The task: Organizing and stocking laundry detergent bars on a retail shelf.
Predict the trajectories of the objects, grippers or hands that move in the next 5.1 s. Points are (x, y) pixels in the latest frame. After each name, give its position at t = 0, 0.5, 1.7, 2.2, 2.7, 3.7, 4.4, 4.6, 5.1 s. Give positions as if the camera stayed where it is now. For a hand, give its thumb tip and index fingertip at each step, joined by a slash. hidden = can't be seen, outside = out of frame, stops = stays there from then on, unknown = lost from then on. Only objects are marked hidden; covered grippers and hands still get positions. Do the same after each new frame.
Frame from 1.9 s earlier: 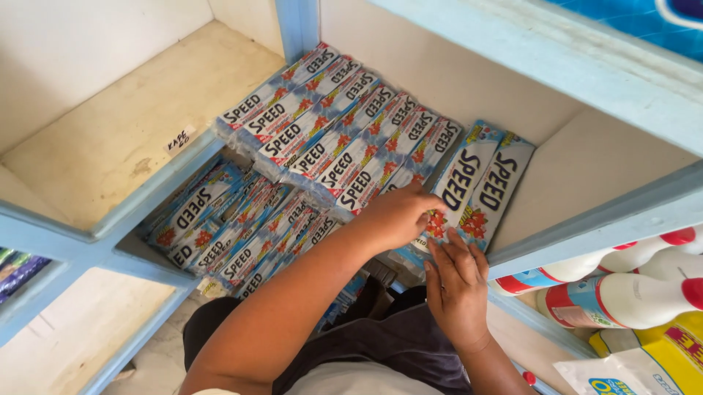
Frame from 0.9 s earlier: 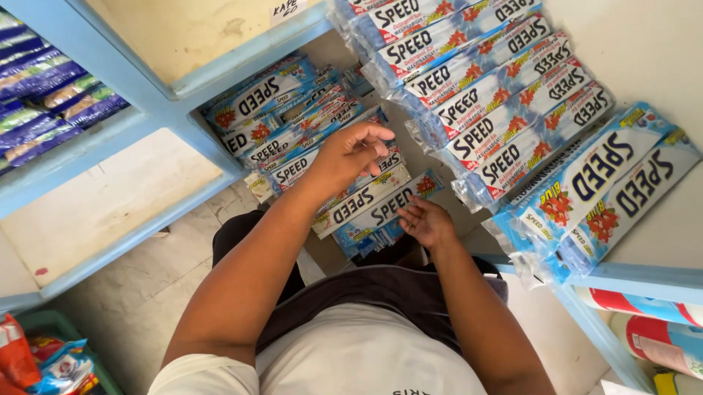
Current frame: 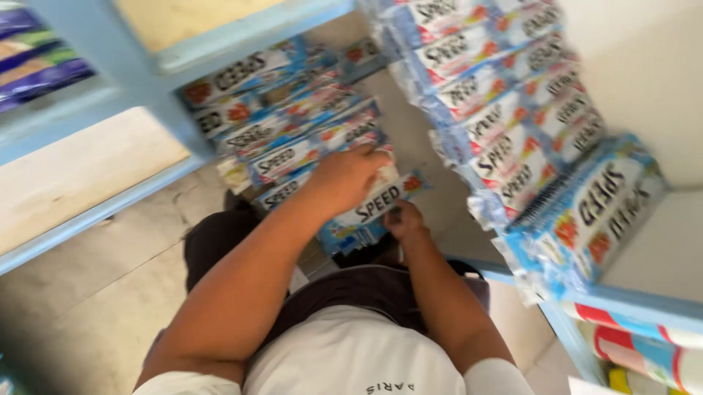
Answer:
wide blue Speed detergent bar: (377, 205) (379, 197) (579, 261) (640, 236) (645, 243) (672, 243) (651, 243) stops
left hand: (373, 175)/(388, 161) (372, 178)/(383, 167) (504, 272)/(520, 246) (600, 223)/(596, 211) (620, 216)/(607, 213) (585, 252)/(608, 244) (432, 128)/(443, 120) (377, 118)/(383, 109) (345, 116)/(353, 107)
right hand: (400, 197)/(398, 200) (386, 199)/(388, 194) (562, 277)/(584, 251) (519, 332)/(566, 322) (566, 311)/(586, 314) (585, 302)/(596, 308) (454, 234)/(459, 232) (399, 204)/(398, 199) (384, 192)/(381, 190)

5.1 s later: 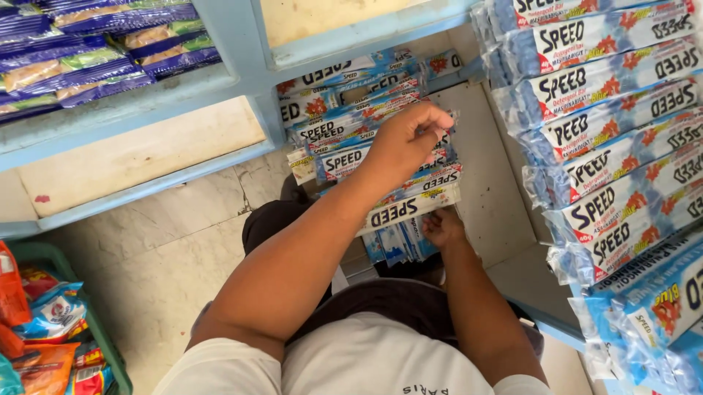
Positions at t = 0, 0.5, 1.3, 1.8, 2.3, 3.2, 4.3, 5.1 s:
cream-white Speed detergent bar: (406, 208) (409, 212) (578, 232) (610, 230) outside outside outside outside
left hand: (440, 132)/(451, 125) (432, 175)/(445, 160) (438, 228)/(460, 207) (449, 223)/(463, 207) (537, 252)/(574, 226) (637, 291)/(653, 275) (524, 142)/(537, 136) (439, 117)/(452, 109)
right hand: (438, 206)/(435, 203) (436, 209)/(435, 208) (624, 250)/(640, 238) (642, 257)/(672, 241) outside outside (623, 222)/(640, 207) (430, 203)/(427, 204)

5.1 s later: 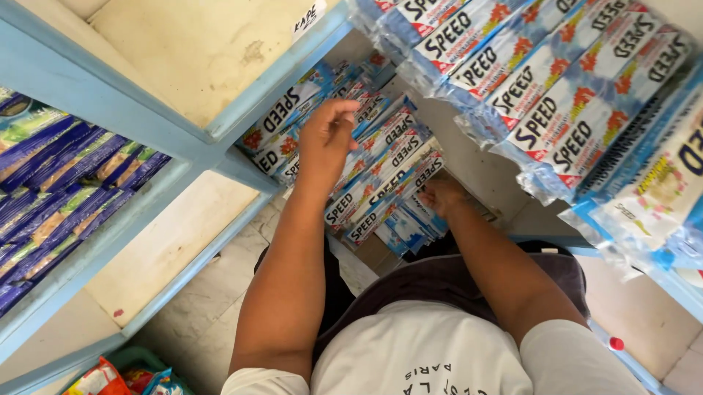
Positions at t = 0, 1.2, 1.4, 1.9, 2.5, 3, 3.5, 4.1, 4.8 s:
slim blue, white and red Speed detergent bar: (393, 200) (432, 170) (512, 109) (537, 35) (520, 25) (521, 21) (517, 17) (516, 26) (514, 38)
left hand: (350, 117)/(357, 105) (367, 159)/(373, 139) (384, 159)/(398, 144) (429, 112)/(434, 76) (450, 95)/(448, 69) (457, 90)/(446, 59) (457, 86)/(426, 39) (325, 60)/(318, 39) (350, 85)/(351, 73)
right hand: (426, 182)/(424, 184) (460, 164)/(468, 159) (587, 73)/(594, 66) outside outside outside outside (402, 74)/(382, 46) (342, 177)/(339, 153)

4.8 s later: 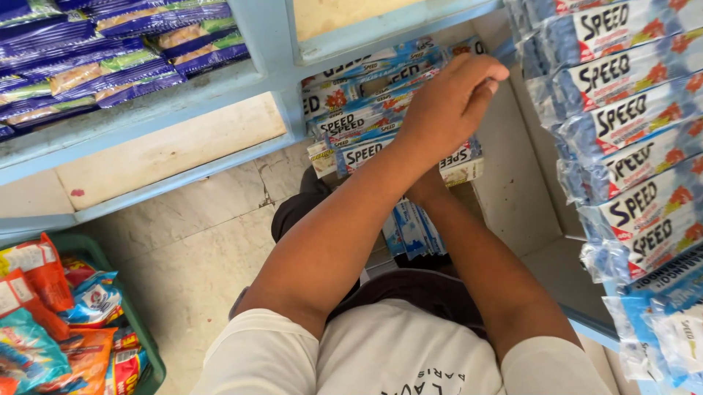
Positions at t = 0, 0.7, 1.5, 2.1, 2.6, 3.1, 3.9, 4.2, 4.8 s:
slim blue, white and red Speed detergent bar: hidden (435, 181) outside outside outside outside outside outside outside
left hand: (492, 85)/(502, 74) (469, 123)/(480, 112) (498, 142)/(507, 133) (567, 174)/(590, 153) (577, 176)/(602, 163) (598, 174)/(611, 151) (516, 192)/(527, 179) (471, 209)/(484, 202) (443, 181)/(452, 172)
right hand: (391, 164)/(397, 138) (424, 198)/(410, 184) (620, 180)/(637, 164) outside (688, 145)/(678, 150) (685, 144)/outside outside (666, 142)/(692, 120) (650, 152)/(673, 129)

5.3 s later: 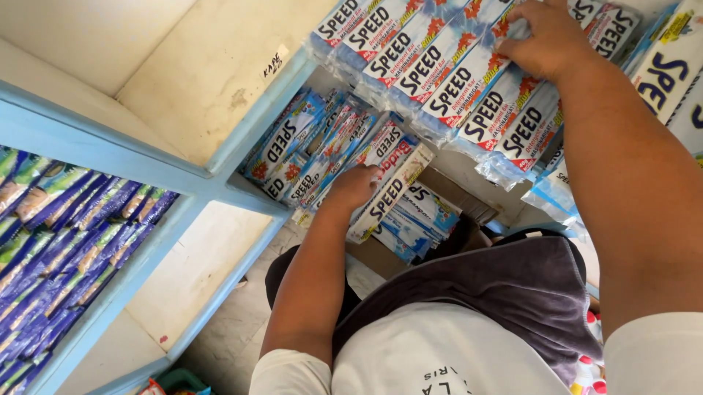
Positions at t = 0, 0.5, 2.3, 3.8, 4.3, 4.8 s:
cream-white Speed detergent bar: (390, 194) (390, 194) (387, 184) (336, 178) (318, 214) (439, 162)
left hand: (376, 184)/(378, 171) (372, 212)/(369, 192) (371, 211)/(368, 197) (355, 192)/(347, 173) (355, 245)/(342, 208) (313, 262)/(323, 226)
right hand: (497, 49)/(509, 19) (479, 56)/(489, 36) (476, 40)/(498, 34) (409, 249)/(420, 230) (443, 257)/(441, 242) outside

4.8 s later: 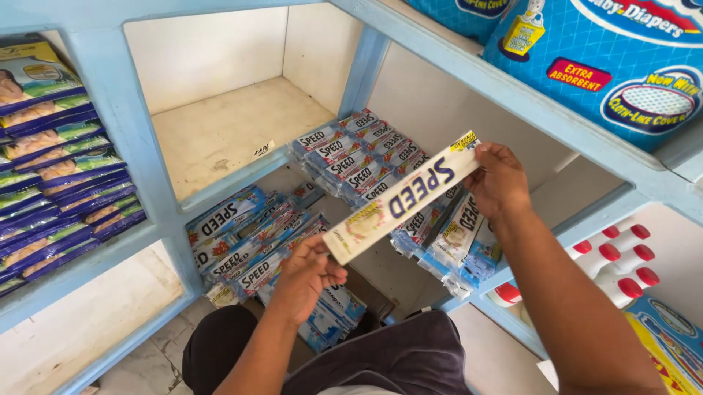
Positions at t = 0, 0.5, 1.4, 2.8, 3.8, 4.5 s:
cream-white Speed detergent bar: (402, 197) (472, 234) (491, 243) (473, 248) stops
blue and white Budget detergent bar: (272, 287) (272, 287) (272, 287) (272, 287) (272, 287) (326, 275)
left hand: (320, 253)/(326, 235) (432, 269)/(429, 255) (459, 269)/(453, 254) (294, 226)/(300, 210) (284, 212)/(287, 206) (305, 224)/(309, 214)
right hand: (480, 145)/(479, 147) (493, 168)/(490, 175) (498, 201)/(512, 205) (482, 210)/(492, 192) (323, 278)/(322, 279) (328, 281)/(325, 279)

